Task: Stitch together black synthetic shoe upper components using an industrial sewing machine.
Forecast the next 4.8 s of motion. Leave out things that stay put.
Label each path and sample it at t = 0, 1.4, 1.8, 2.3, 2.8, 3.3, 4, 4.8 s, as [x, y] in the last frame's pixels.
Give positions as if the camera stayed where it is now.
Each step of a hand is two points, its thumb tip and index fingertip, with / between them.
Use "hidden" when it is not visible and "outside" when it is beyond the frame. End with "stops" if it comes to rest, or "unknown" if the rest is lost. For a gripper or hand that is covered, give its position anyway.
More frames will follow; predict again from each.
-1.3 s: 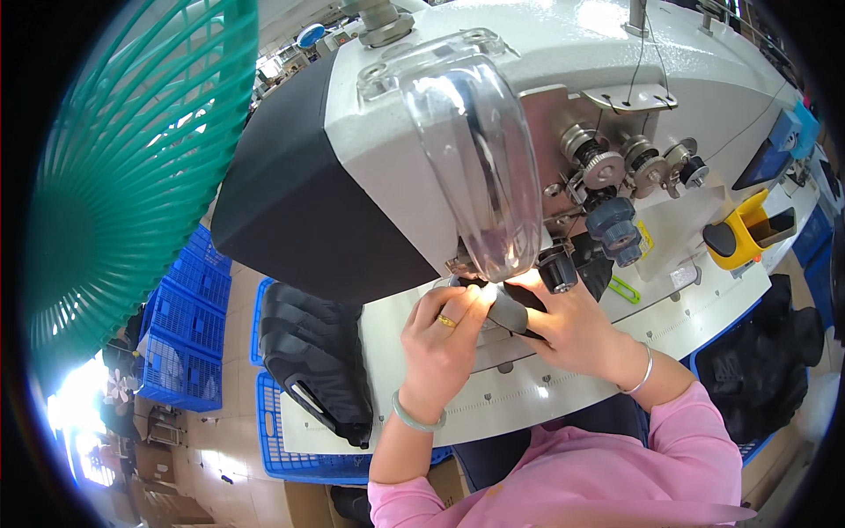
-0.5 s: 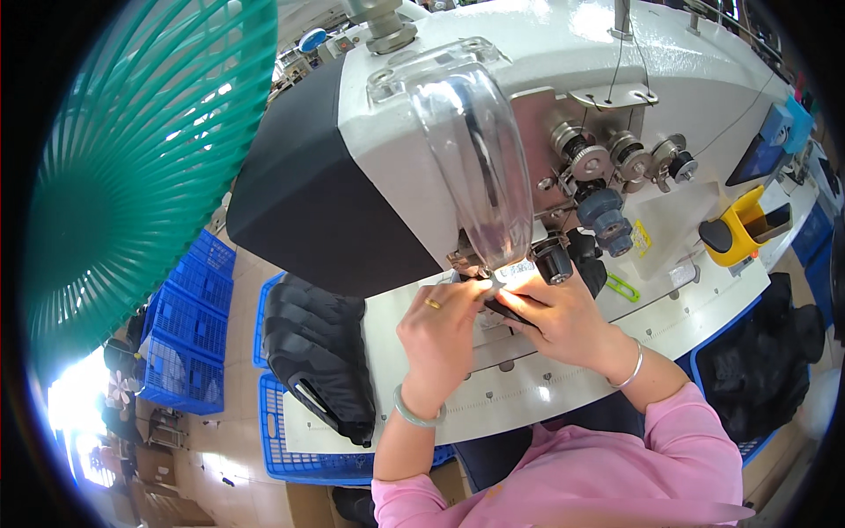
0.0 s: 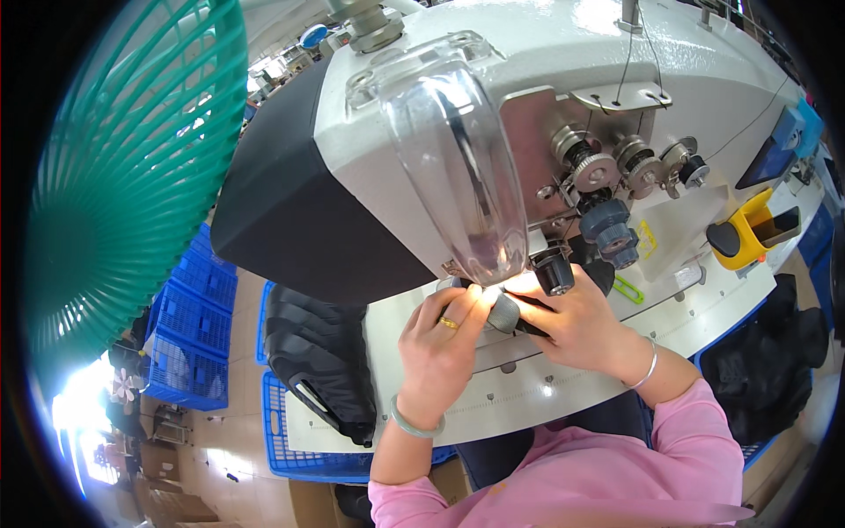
black shoe upper with toe trim: [515, 312] [519, 307] [521, 304] [524, 316] [521, 317] [522, 321] [537, 316] [512, 287]
left hand: [471, 319]/[487, 297] [477, 315]/[488, 293] [478, 312]/[484, 293] [478, 312]/[485, 293] [475, 302]/[477, 288] [475, 304]/[480, 293] [479, 298]/[483, 285] [479, 308]/[476, 285]
right hand: [532, 328]/[507, 302] [519, 339]/[510, 306] [535, 308]/[530, 279] [523, 312]/[519, 286] [522, 310]/[520, 279] [519, 306]/[517, 281] [522, 278]/[524, 271] [519, 299]/[520, 267]

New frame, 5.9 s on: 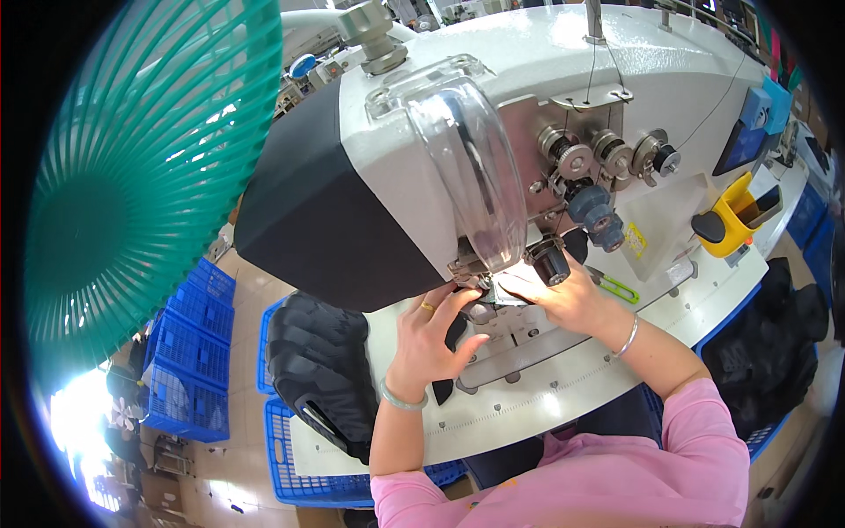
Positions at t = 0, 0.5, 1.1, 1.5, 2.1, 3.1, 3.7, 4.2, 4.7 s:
black shoe upper with toe trim: [510, 289] [508, 289] [502, 277] [483, 310] [443, 376] [526, 382] [521, 391] [529, 396] [538, 401]
left hand: [483, 334]/[472, 296] [502, 341]/[490, 300] [495, 329]/[485, 294] [441, 263]/[437, 246] [409, 330]/[386, 333] [478, 329]/[497, 341] [464, 343]/[491, 350] [478, 365]/[500, 359] [498, 373]/[515, 367]
right hand: [532, 292]/[508, 281] [523, 295]/[504, 282] [525, 291]/[509, 276] [537, 274]/[527, 258] [478, 341]/[450, 323] [523, 307]/[511, 338] [524, 320]/[518, 349] [532, 334]/[534, 360] [540, 345]/[540, 369]

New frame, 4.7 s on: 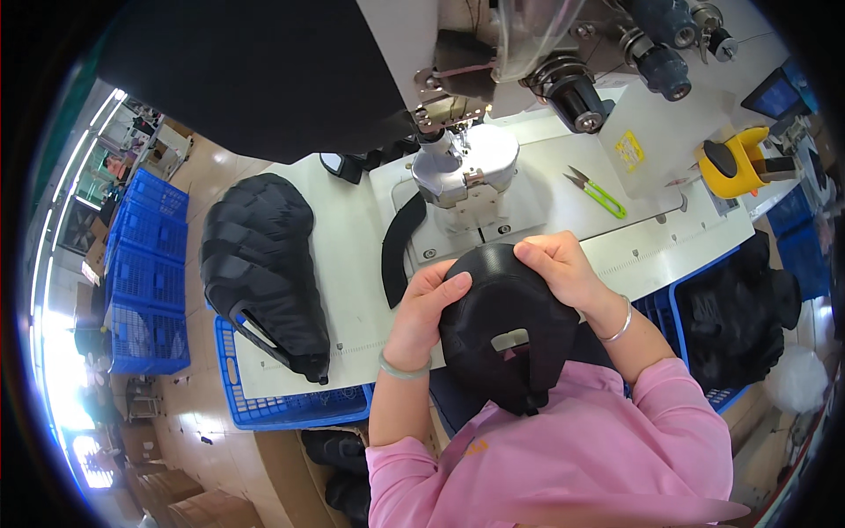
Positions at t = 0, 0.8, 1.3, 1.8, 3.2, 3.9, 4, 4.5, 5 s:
black shoe upper with toe trim: [508, 314] [501, 310] [697, 125] [621, 4] [542, 313] [513, 315] [508, 319] [508, 322] [500, 316]
left hand: [462, 276]/[483, 270] [490, 276]/[482, 257] [638, 174]/outside unknown
right hand: [514, 246]/[512, 276] [511, 234]/[506, 266] [724, 69]/[695, 59] unknown

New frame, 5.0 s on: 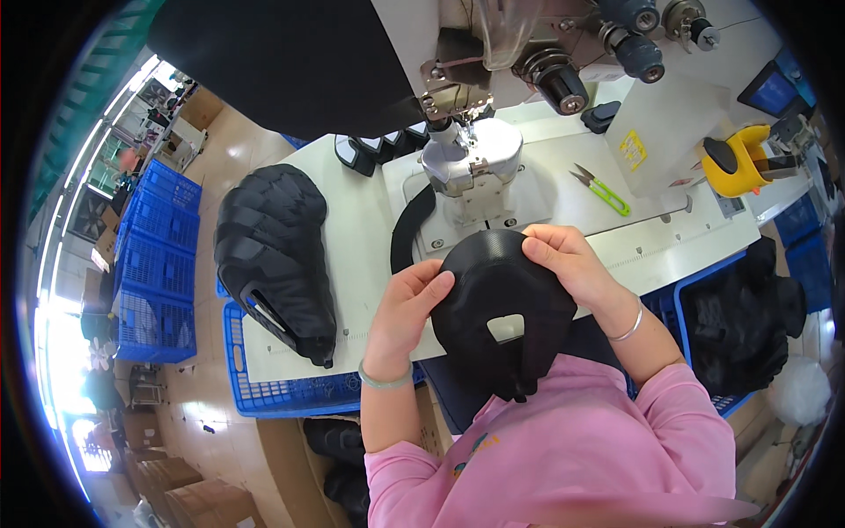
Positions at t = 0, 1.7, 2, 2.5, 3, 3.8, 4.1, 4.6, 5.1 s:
black shoe upper with toe trim: [503, 304] [300, 332] [271, 293] [284, 294] [269, 363] [291, 323] [264, 297] [264, 278] [297, 259]
left hand: [444, 269]/[462, 266] [252, 320]/[243, 311] [222, 283]/[210, 278] [232, 297]/[225, 295] [217, 364]/[222, 333] [234, 329]/[243, 316] [212, 299]/[213, 292] [210, 290]/[210, 282] [211, 279]/[210, 273]
right hand: [522, 240]/[513, 259] [412, 309]/[380, 275] [386, 355]/[341, 333] [341, 322]/[335, 273] [342, 378]/[331, 354] [353, 332]/[352, 319] [324, 305]/[326, 294] [322, 300]/[319, 271] [474, 307]/[466, 294]

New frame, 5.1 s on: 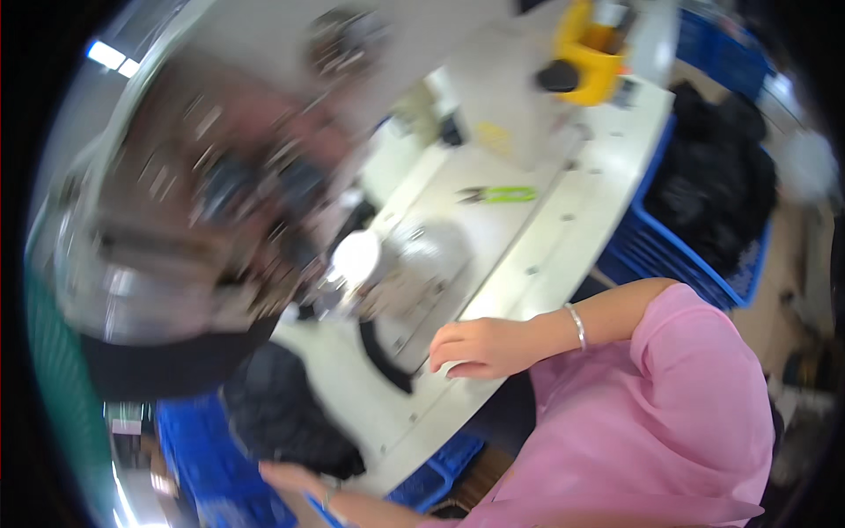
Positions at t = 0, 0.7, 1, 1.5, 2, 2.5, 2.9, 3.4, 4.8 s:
curved black trim strip: [379, 359] [379, 359] [379, 359] [379, 359] [379, 359] [379, 359] [379, 359] [379, 360] [368, 344]
bundle of black shoe uppers: hidden [698, 183] [688, 175] [694, 168] [700, 94] [636, 108] [628, 114] stops
black shoe upper: hidden hidden hidden hidden hidden hidden [698, 129] [695, 176] [405, 312]
left hand: [261, 473]/[257, 469] [402, 387]/[368, 369] [467, 370]/[465, 355] [558, 343]/[561, 332] [680, 238]/[712, 208] [624, 217]/[631, 166] [614, 267]/[614, 215] [369, 342]/[351, 328] [381, 334]/[364, 313]
right hand: [453, 384]/[438, 379] [703, 195]/[731, 188] [675, 177]/[708, 164] [687, 175]/[700, 167] [734, 86]/[726, 70] [661, 95]/[669, 89] [692, 151]/[693, 131] [688, 149]/[681, 131] [431, 292]/[390, 294]

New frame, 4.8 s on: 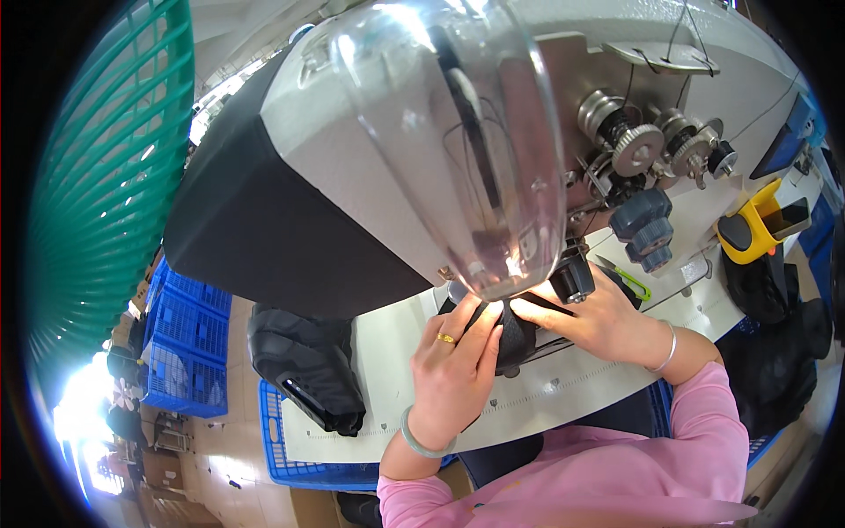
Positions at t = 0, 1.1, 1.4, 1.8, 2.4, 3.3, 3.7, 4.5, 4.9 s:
curved black trim strip: [486, 337] [478, 331] [468, 392] [467, 400] [471, 389] [474, 386] [478, 383] [504, 352] [521, 348]
black shoe upper: [526, 327] [529, 319] [524, 326] [525, 323] [532, 293] [537, 320] [540, 317] [542, 298] [542, 293]
left hand: [492, 332]/[495, 306] [491, 322]/[494, 298] [476, 316]/[481, 295] [481, 328]/[488, 306] [480, 316]/[485, 291] [480, 315]/[484, 293] [483, 310]/[485, 291] [457, 337]/[487, 303] [466, 336]/[489, 298]
right hand: [552, 324]/[524, 305] [570, 302]/[520, 299] [551, 303]/[520, 297] [552, 299]/[518, 294] [551, 318]/[532, 294] [526, 331]/[521, 286] [529, 326]/[523, 282] [542, 303]/[543, 266] [544, 312]/[517, 304]

